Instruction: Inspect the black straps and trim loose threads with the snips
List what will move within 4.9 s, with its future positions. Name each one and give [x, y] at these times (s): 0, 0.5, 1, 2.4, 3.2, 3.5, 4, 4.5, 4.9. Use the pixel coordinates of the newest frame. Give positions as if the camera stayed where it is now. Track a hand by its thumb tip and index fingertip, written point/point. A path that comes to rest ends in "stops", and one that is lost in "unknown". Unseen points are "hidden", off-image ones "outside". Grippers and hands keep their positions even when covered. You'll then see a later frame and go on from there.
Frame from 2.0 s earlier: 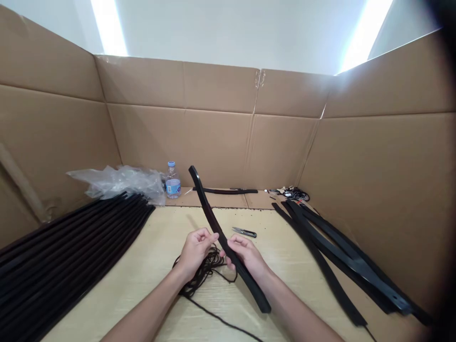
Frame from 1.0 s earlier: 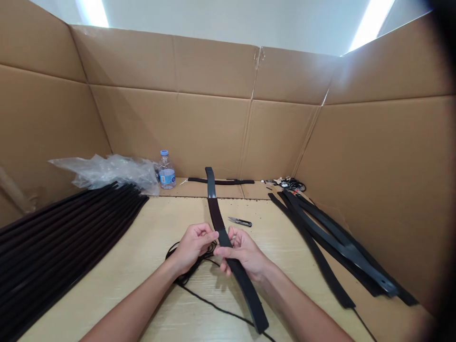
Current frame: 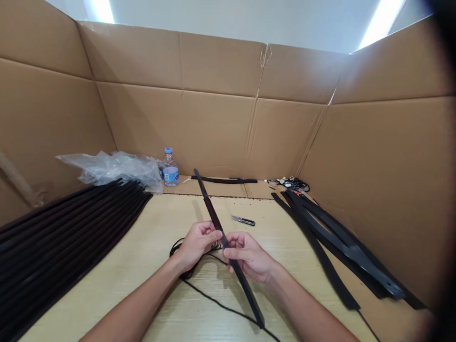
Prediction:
curved black strap with cord wrapping: [221, 234] [220, 225] [218, 231] [221, 226] [220, 232] [220, 221] stops
right hand: [222, 254]/[223, 245] [224, 238]/[221, 232] [223, 240]/[220, 235] [226, 237]/[227, 234] [221, 248]/[220, 236] [226, 236]/[227, 234] [227, 234]/[228, 233] [225, 245]/[231, 234] [224, 241]/[228, 230]

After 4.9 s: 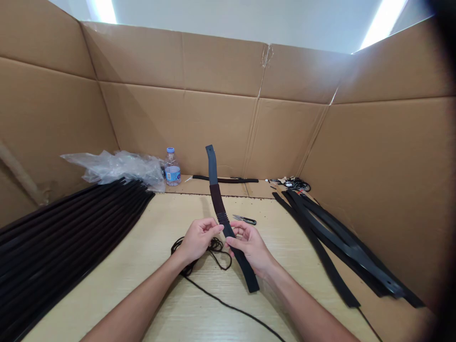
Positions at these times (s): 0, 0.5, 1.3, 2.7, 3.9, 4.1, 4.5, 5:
left hand: [224, 225]/[216, 235] [225, 227]/[219, 233] [225, 228]/[219, 236] [228, 226]/[226, 234] [229, 226]/[229, 231] [228, 225]/[225, 232] [225, 230]/[220, 233] [226, 227]/[226, 235]
right hand: [227, 238]/[230, 228] [225, 244]/[224, 228] [228, 246]/[233, 233] [232, 221]/[229, 234] [233, 220]/[231, 231] [232, 219]/[230, 230] [227, 240]/[226, 237] [232, 225]/[235, 236]

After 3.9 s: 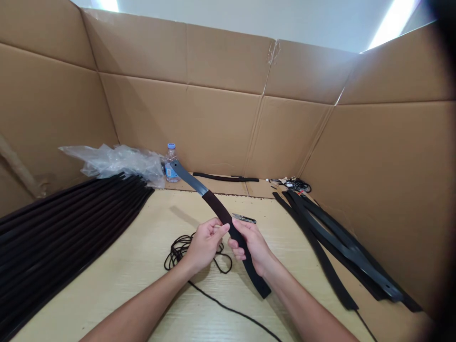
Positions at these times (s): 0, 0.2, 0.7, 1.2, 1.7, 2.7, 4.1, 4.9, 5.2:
curved black strap with cord wrapping: [228, 220] [228, 219] [223, 224] [228, 220] [221, 217] [224, 223] [222, 229] [220, 219] [223, 225]
left hand: [230, 225]/[229, 230] [229, 224]/[225, 231] [225, 229]/[220, 232] [226, 226]/[225, 234] [224, 225]/[216, 231] [225, 225]/[221, 236] [222, 228]/[214, 241] stops
right hand: [233, 219]/[231, 230] [233, 218]/[230, 229] [227, 239]/[226, 236] [233, 224]/[235, 235] [227, 237]/[224, 225] [233, 226]/[230, 229] [225, 249]/[222, 238] [229, 231]/[226, 228] [226, 248]/[225, 235]

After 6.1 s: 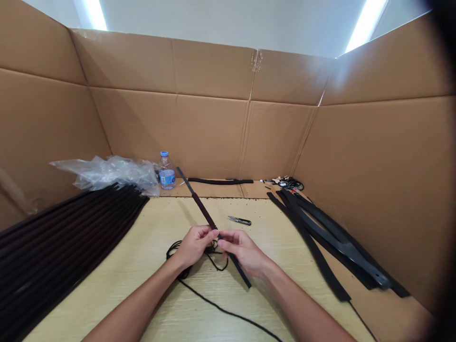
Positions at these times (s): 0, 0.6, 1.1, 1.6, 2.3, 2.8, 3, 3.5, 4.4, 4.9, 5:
curved black strap with cord wrapping: [213, 226] [209, 218] [212, 223] [202, 211] [212, 218] [209, 215] [211, 213] [215, 220] [207, 211] [213, 216] [215, 214]
right hand: [218, 242]/[214, 237] [218, 240]/[217, 232] [217, 241]/[216, 238] [219, 239]/[217, 231] [218, 248]/[216, 238] [221, 239]/[220, 230] [219, 244]/[218, 235] [216, 251]/[217, 238] [219, 242]/[221, 234] [216, 249]/[220, 238] [218, 246]/[225, 238]

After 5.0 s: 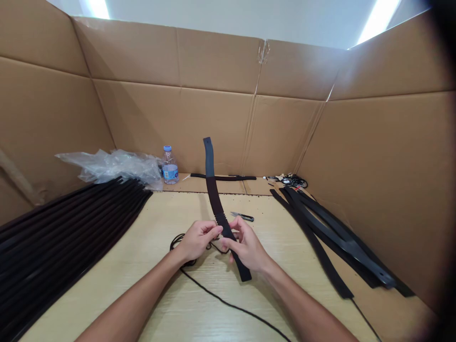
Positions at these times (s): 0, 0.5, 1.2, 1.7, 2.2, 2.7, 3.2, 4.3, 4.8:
left hand: [223, 229]/[221, 240] [223, 229]/[219, 240] [223, 228]/[221, 240] [224, 228]/[225, 233] [228, 228]/[229, 227] [226, 224]/[224, 230] [220, 221]/[215, 228] [224, 227]/[221, 236] [223, 228]/[220, 241]
right hand: [221, 240]/[227, 232] [220, 240]/[223, 232] [223, 236]/[231, 231] [222, 235]/[225, 230] [229, 223]/[232, 234] [229, 218]/[236, 236] [228, 228]/[234, 232] [227, 224]/[231, 233] [226, 227]/[225, 237]

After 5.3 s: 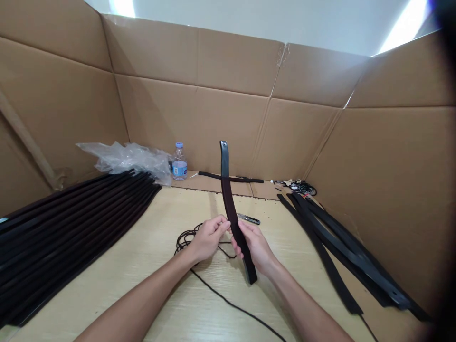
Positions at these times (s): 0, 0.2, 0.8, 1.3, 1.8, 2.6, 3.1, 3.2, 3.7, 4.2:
curved black strap with cord wrapping: [232, 213] [229, 210] [227, 207] [227, 209] [229, 203] [228, 209] [235, 218] [235, 212] [224, 203] [230, 204]
left hand: [231, 223]/[229, 233] [233, 227]/[230, 233] [234, 221]/[231, 232] [231, 220]/[228, 232] [235, 217]/[231, 224] [234, 221]/[229, 233] [234, 222]/[227, 234] [234, 221]/[228, 234] [235, 223]/[235, 230] [239, 224]/[237, 225]
right hand: [237, 221]/[231, 232] [238, 221]/[231, 232] [240, 218]/[233, 236] [237, 221]/[230, 236] [236, 228]/[230, 221] [240, 222]/[240, 225] [231, 240]/[230, 230] [232, 235]/[234, 229] [233, 234]/[233, 230] [242, 219]/[238, 230]

